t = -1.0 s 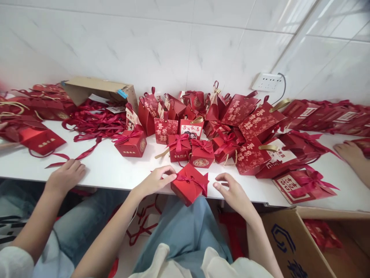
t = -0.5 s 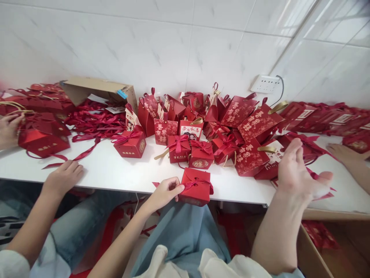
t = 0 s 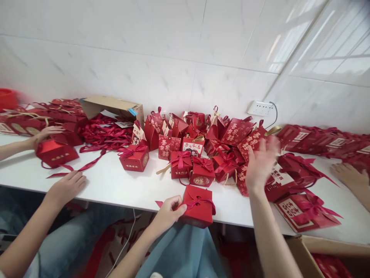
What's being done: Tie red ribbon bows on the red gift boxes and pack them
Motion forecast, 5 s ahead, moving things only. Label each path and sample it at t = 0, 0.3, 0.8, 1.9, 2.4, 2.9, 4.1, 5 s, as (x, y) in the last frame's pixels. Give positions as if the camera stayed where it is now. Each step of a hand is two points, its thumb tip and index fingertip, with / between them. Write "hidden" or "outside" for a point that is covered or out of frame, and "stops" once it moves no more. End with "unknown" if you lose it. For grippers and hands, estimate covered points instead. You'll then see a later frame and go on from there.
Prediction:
left hand: (187, 205)/(176, 211) (188, 206)/(178, 211) (187, 201)/(180, 209) (186, 193)/(179, 200) (187, 198)/(179, 204) (144, 146)/(171, 135) (188, 196)/(178, 205) (161, 186)/(152, 194)
right hand: (269, 167)/(255, 157) (232, 153)/(221, 150) (218, 193)/(215, 193) (214, 205)/(216, 215) (211, 202)/(216, 216) (320, 175)/(297, 161) (210, 206)/(214, 218) (250, 188)/(253, 202)

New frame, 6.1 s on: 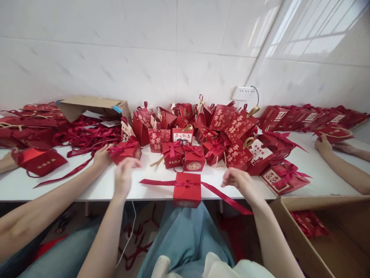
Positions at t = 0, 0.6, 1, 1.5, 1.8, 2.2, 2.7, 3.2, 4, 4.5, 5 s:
red gift box with gold emblem: (187, 190) (189, 186) (188, 187) (190, 186) (189, 187) (190, 188) (190, 188) (189, 188) (190, 166) (192, 165) (198, 164)
red satin ribbon: (187, 184) (189, 182) (188, 184) (189, 183) (189, 182) (190, 184) (190, 184) (189, 184) (189, 159) (191, 159) (193, 154)
right hand: (228, 168)/(228, 180) (203, 183)/(205, 196) (206, 186)/(210, 194) (197, 175)/(195, 183) (206, 179)/(209, 184) (211, 190)/(212, 194) (199, 186)/(205, 192) (201, 182)/(205, 189) (196, 158)/(202, 161) (202, 158)/(203, 160) (195, 150)/(195, 152)

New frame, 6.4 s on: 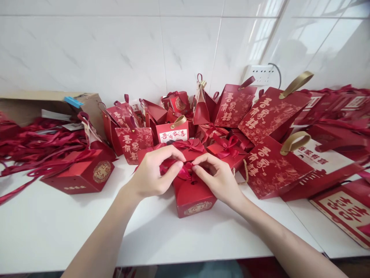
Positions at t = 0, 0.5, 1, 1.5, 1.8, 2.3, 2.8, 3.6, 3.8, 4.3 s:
red satin ribbon: (188, 168) (191, 172) (190, 173) (191, 171) (192, 174) (194, 173) (193, 172) (196, 172) (196, 171) (195, 174)
left hand: (181, 162)/(184, 163) (186, 166)/(198, 172) (190, 160)/(189, 161) (185, 166)/(194, 169) (188, 171)/(192, 173) (188, 169)/(189, 169) (188, 170)/(189, 171) (196, 173)/(193, 181) (195, 173)/(191, 177) (194, 170)/(187, 174)
right hand: (194, 166)/(193, 165) (191, 173)/(188, 167) (191, 171)/(204, 167) (194, 167)/(207, 168) (192, 174)/(205, 172) (193, 172)/(202, 168) (193, 171)/(201, 168) (197, 168)/(197, 169) stops

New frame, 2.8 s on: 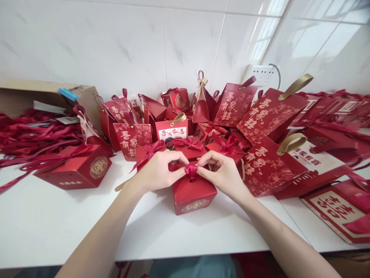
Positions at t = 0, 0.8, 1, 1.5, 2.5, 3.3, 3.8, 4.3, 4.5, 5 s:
red gift box with gold emblem: (194, 190) (195, 190) (194, 189) (194, 191) (194, 190) (185, 234) (181, 249) outside outside outside
red satin ribbon: (191, 170) (195, 170) (195, 168) (194, 171) (193, 172) (184, 219) (181, 227) outside (175, 277) (177, 273)
left hand: (187, 168)/(187, 168) (195, 171)/(192, 179) (194, 171)/(189, 174) (193, 168)/(186, 172) (191, 168)/(185, 174) (163, 221)/(155, 239) (165, 225)/(160, 239) (148, 271)/outside (154, 264)/outside (155, 267)/outside
right hand: (192, 169)/(199, 166) (196, 166)/(196, 167) (196, 166)/(196, 167) (195, 167)/(194, 168) (197, 177)/(198, 183) (212, 224)/(214, 230) (198, 235)/(210, 245) outside outside outside

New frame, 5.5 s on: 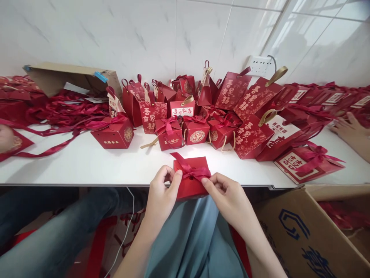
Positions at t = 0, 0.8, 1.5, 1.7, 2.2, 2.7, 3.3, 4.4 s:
red gift box with gold emblem: (192, 178) (194, 178) (196, 179) (195, 180) (195, 180) (194, 178) (193, 178) (201, 156)
red satin ribbon: (190, 172) (192, 173) (196, 170) (195, 171) (193, 172) (193, 172) (192, 172) (202, 146)
left hand: (180, 170)/(173, 183) (174, 170)/(171, 182) (179, 170)/(192, 172) (178, 173)/(196, 173) (176, 173)/(196, 170) (177, 168)/(173, 162) (174, 169)/(168, 183) (176, 162)/(179, 169)
right hand: (201, 178)/(211, 193) (209, 168)/(219, 178) (209, 158)/(208, 166) (205, 151)/(208, 156) (196, 154)/(201, 153) (205, 174)/(215, 187) (209, 167)/(217, 179) (206, 171)/(223, 141)

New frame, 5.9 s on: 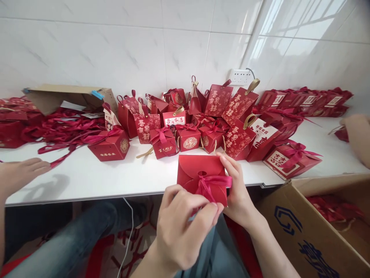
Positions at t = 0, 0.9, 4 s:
red gift box with gold emblem: (202, 181) (321, 179) hidden
red satin ribbon: (206, 183) (311, 172) hidden
left hand: (210, 205)/(216, 207) (216, 186)/(223, 169) (223, 185)/(225, 171)
right hand: (206, 189)/(222, 156) (315, 196)/(356, 162) (263, 140)/(265, 142)

